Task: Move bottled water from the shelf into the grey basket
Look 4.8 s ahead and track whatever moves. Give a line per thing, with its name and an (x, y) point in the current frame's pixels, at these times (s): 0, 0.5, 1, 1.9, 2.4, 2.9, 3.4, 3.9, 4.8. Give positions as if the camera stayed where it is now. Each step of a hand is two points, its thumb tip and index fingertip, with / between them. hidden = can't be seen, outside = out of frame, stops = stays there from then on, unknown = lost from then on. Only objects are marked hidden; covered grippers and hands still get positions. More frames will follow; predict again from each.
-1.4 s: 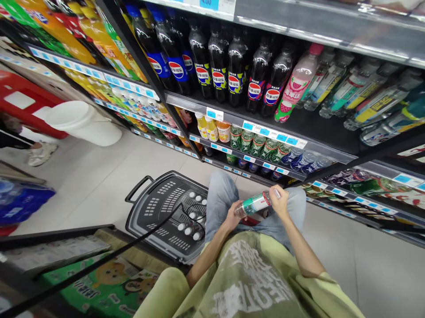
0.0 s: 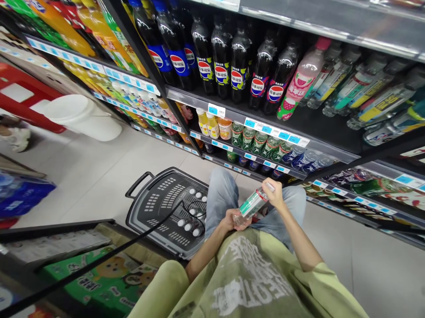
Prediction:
clear water bottle with green label: (253, 204) (258, 204) (265, 220) (221, 189) (174, 199) (173, 212) (184, 216) (190, 212) (184, 213)
left hand: (241, 212)/(254, 217) (257, 225)/(258, 212) (266, 220)/(260, 211) (220, 177)/(218, 177) (172, 187)/(164, 187) (176, 202)/(172, 201) (186, 212)/(181, 211) (191, 209)/(186, 208) (209, 193)/(206, 186)
right hand: (261, 184)/(263, 190) (259, 193)/(260, 190) (259, 214)/(264, 206) (250, 218)/(251, 212) (250, 218)/(251, 214) (251, 218)/(252, 215) (252, 217)/(254, 216) (253, 217)/(256, 217) (248, 216)/(252, 215)

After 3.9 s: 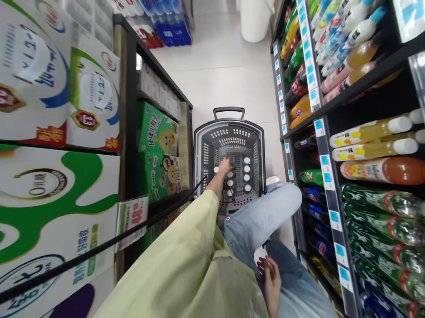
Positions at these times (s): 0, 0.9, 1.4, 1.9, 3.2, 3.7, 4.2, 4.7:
left hand: (231, 168)/(230, 161) (264, 196)/(268, 186) (276, 208)/(290, 191) (280, 199)/(292, 188) (279, 197)/(291, 187) (280, 202)/(292, 190) outside/(316, 299) outside/(280, 315)
right hand: (265, 262)/(265, 258) (265, 260)/(264, 252) (266, 258)/(265, 250) (278, 265)/(279, 263) unknown

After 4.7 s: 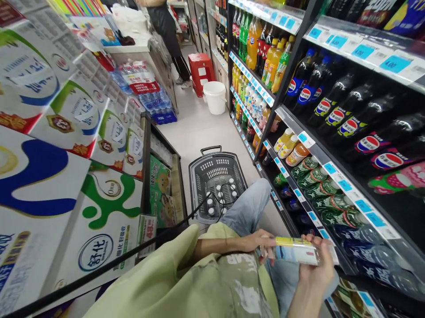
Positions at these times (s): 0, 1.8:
clear water bottle with yellow label: (296, 251) (253, 238)
left hand: (275, 244)/(275, 252) (270, 231)/(269, 225)
right hand: (322, 242)/(320, 245) (245, 239)/(250, 231)

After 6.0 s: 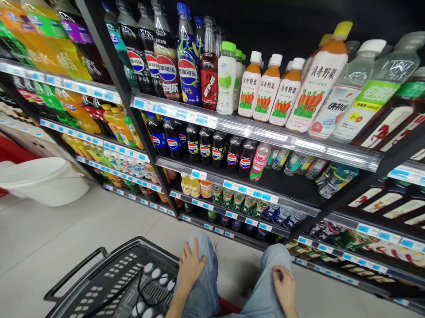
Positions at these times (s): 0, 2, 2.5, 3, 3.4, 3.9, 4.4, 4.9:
clear water bottle with green label: (294, 163) hidden hidden (256, 253) (255, 261) (250, 271) (253, 268) (239, 276)
left hand: (200, 254)/(195, 238) (217, 290)/(218, 276) (244, 283)/(236, 256) (241, 295)/(231, 258) (227, 298)/(238, 268) unknown

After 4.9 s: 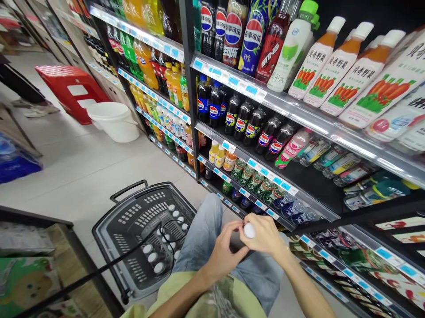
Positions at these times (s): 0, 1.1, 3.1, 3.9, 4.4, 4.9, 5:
clear water bottle with green label: (243, 236) (179, 200) (164, 244) hidden hidden hidden hidden
clear water bottle with pink label: (355, 173) (355, 173) (355, 173) (355, 173) (355, 173) (344, 173) (343, 174)
left hand: (245, 245)/(245, 227) (181, 199)/(178, 189) (159, 228)/(156, 223) (217, 200)/(215, 194) (216, 198)/(214, 193) stops
right hand: (244, 226)/(247, 228) (247, 241)/(249, 238) (246, 254)/(251, 260) (250, 242)/(249, 247) (335, 174)/(342, 168) (351, 151)/(355, 149) (347, 156)/(349, 156)

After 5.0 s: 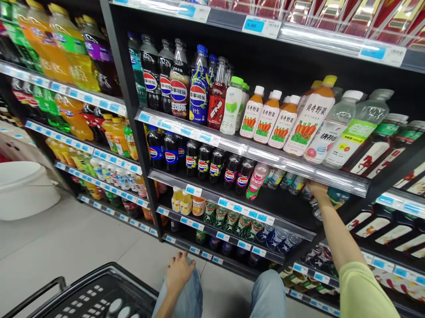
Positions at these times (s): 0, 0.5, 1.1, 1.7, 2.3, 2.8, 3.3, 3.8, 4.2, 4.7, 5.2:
clear water bottle with pink label: (307, 191) (302, 210) (279, 250) (270, 263) (269, 278) (261, 278) (262, 283) (250, 312) outside outside outside
left hand: (190, 260)/(187, 255) (190, 265)/(189, 255) (220, 291)/(220, 265) (252, 287)/(246, 257) (251, 308)/(244, 269) (228, 282)/(247, 311) (234, 290)/(247, 303) unknown
right hand: (303, 175)/(305, 173) (295, 207)/(300, 213) (284, 237)/(299, 246) (283, 236)/(295, 243) (277, 234)/(283, 244) (273, 239)/(271, 239) (270, 244)/(273, 247) (239, 299)/(247, 295) outside/(217, 310) outside outside

